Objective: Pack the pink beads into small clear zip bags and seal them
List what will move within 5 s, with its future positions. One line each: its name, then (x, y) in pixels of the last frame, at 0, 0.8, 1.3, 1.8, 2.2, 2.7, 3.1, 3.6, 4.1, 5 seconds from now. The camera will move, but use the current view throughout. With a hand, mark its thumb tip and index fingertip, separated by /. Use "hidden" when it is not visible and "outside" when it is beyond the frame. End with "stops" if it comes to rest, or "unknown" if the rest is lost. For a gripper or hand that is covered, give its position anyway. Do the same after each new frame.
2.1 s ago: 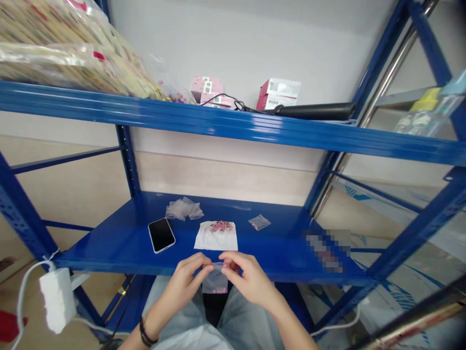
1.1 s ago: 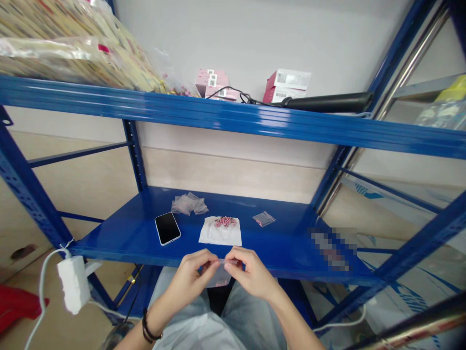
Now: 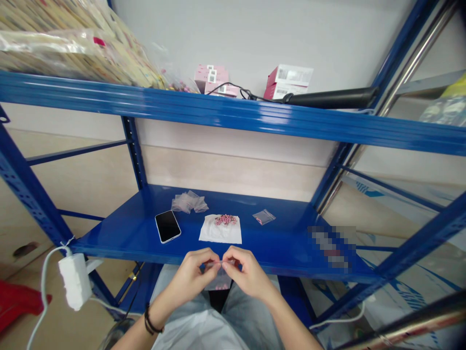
small clear zip bag: (220, 278) (218, 271) (221, 276) (231, 258) (263, 227) (266, 218) stops
small clear zip bag: hidden hidden hidden hidden hidden (193, 198) (207, 257) (208, 269) (208, 271) (216, 224)
left hand: (220, 264)/(220, 271) (217, 258)/(217, 265) (221, 264)/(220, 274) (198, 221)/(201, 221) (188, 202)/(190, 204) (192, 196)/(194, 193) (209, 263)/(217, 264) (217, 284)/(220, 251) (216, 289)/(221, 261) (224, 225)/(222, 217)
right hand: (224, 264)/(226, 270) (227, 259)/(228, 265) (222, 268)/(228, 276) (242, 251)/(246, 263) (272, 215)/(268, 221) (276, 214)/(275, 210) (222, 286)/(210, 276) (228, 287)/(212, 279) (228, 283)/(214, 279) (235, 221)/(231, 221)

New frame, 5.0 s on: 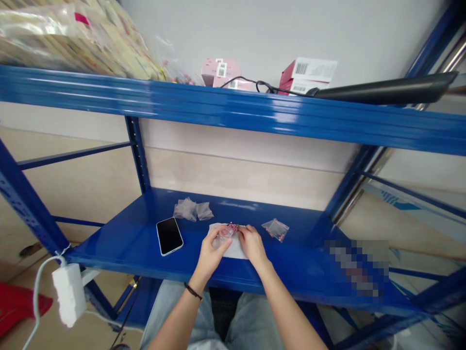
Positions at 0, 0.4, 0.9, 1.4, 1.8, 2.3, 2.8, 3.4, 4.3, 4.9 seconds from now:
small clear zip bag: (222, 236) (222, 236) (222, 236) (204, 231) (205, 233) (201, 237) (205, 235) (202, 236) (203, 238) (206, 242)
left hand: (231, 238)/(229, 228) (232, 237)/(230, 228) (231, 237)/(229, 229) (204, 230)/(204, 225) (208, 231)/(206, 226) (207, 231)/(206, 226) (212, 233)/(211, 226) (204, 231)/(208, 227) (195, 230)/(208, 227) (202, 231)/(214, 233)
right hand: (242, 231)/(238, 231) (244, 228)/(239, 230) (234, 220)/(228, 223) (210, 221)/(209, 223) (216, 219)/(214, 220) (218, 220)/(215, 224) (212, 224)/(208, 222) (226, 234)/(221, 236) (224, 230)/(222, 232) (208, 230)/(205, 237)

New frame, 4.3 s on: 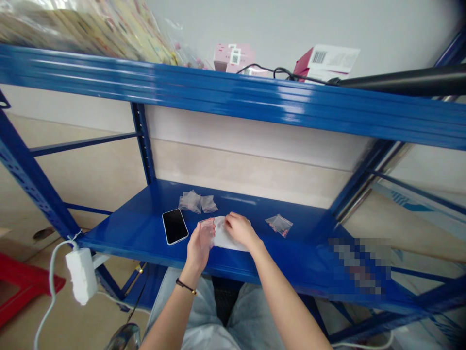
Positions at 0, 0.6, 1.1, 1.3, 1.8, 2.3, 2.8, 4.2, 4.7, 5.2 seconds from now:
small clear zip bag: (208, 230) (210, 234) (212, 233) (211, 233) (211, 233) (212, 232) (218, 234) (227, 278) (228, 288) (230, 299)
left hand: (200, 222)/(212, 219) (208, 224)/(219, 226) (208, 223)/(219, 223) (208, 223)/(218, 223) (209, 223)/(219, 224) (209, 223)/(219, 223) (217, 227)/(224, 227) (222, 264)/(219, 276) (229, 272)/(227, 283) (233, 280)/(228, 293)
right hand: (228, 223)/(226, 226) (213, 222)/(210, 229) (234, 212)/(227, 211) (239, 221)/(235, 224) (239, 227)/(236, 229) (239, 225)/(235, 228) (229, 226)/(218, 226) (239, 270)/(242, 278) (232, 276)/(234, 285) (231, 283)/(239, 294)

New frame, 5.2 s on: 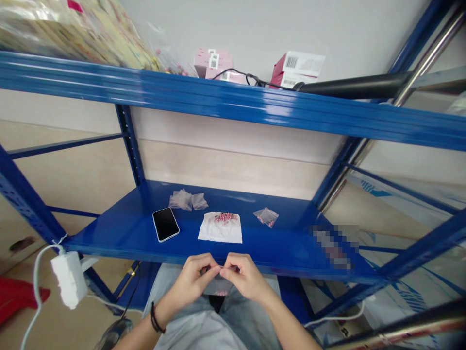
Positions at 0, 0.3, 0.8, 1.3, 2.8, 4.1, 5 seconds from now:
small clear zip bag: (219, 284) (218, 275) (263, 222) (270, 217) stops
small clear zip bag: hidden hidden hidden (185, 195) (212, 270) (210, 220) (211, 220)
left hand: (221, 266)/(217, 279) (218, 261)/(217, 271) (188, 209)/(190, 205) (186, 198)/(188, 201) (221, 293)/(226, 254) (212, 221)/(214, 214) (214, 223)/(216, 215)
right hand: (219, 270)/(227, 279) (226, 263)/(229, 273) (274, 214)/(271, 219) (278, 213)/(275, 209) (232, 287)/(216, 282) (227, 221)/(222, 221) (225, 216)/(221, 218)

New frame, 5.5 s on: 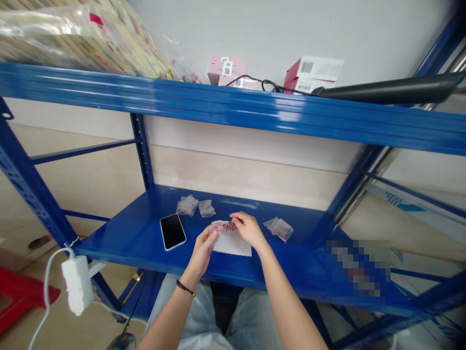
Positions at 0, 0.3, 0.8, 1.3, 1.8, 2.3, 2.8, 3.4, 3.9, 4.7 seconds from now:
small clear zip bag: (217, 229) (217, 230) (218, 231) (218, 232) (215, 231) (201, 231) (202, 232) (208, 233) (208, 233) (217, 253)
left hand: (218, 231)/(221, 226) (218, 233)/(222, 227) (220, 234)/(223, 227) (221, 233)/(225, 227) (216, 231)/(221, 225) (195, 224)/(203, 221) (199, 224)/(207, 221) (207, 228)/(212, 224) (208, 228)/(212, 224) (216, 235)/(227, 239)
right hand: (235, 218)/(228, 217) (234, 230)/(229, 228) (232, 228)/(229, 230) (231, 219)/(228, 221) (237, 215)/(231, 214) (221, 221)/(216, 220) (216, 213)/(212, 214) (226, 220)/(222, 223) (226, 223)/(223, 227) (227, 241)/(223, 245)

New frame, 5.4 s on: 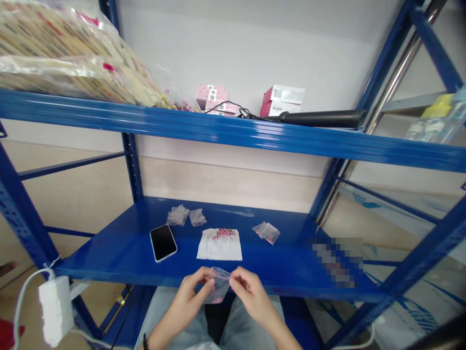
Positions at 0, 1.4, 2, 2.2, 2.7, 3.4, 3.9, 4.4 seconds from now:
small clear zip bag: (217, 286) (218, 302) (219, 308) (220, 313) (220, 301) (238, 294) (265, 237) (267, 232)
small clear zip bag: hidden hidden hidden hidden hidden hidden (184, 211) (217, 275)
left hand: (215, 280)/(218, 282) (217, 285)/(215, 299) (222, 291)/(220, 304) (223, 293)/(221, 306) (219, 288)/(214, 303) (183, 228)/(186, 226) (181, 214)/(183, 219) (216, 274)/(227, 271)
right hand: (230, 278)/(232, 287) (228, 288)/(230, 298) (224, 291)/(227, 303) (223, 294)/(225, 304) (227, 289)/(237, 303) (239, 284)/(246, 295) (268, 229)/(266, 235) (235, 273)/(226, 273)

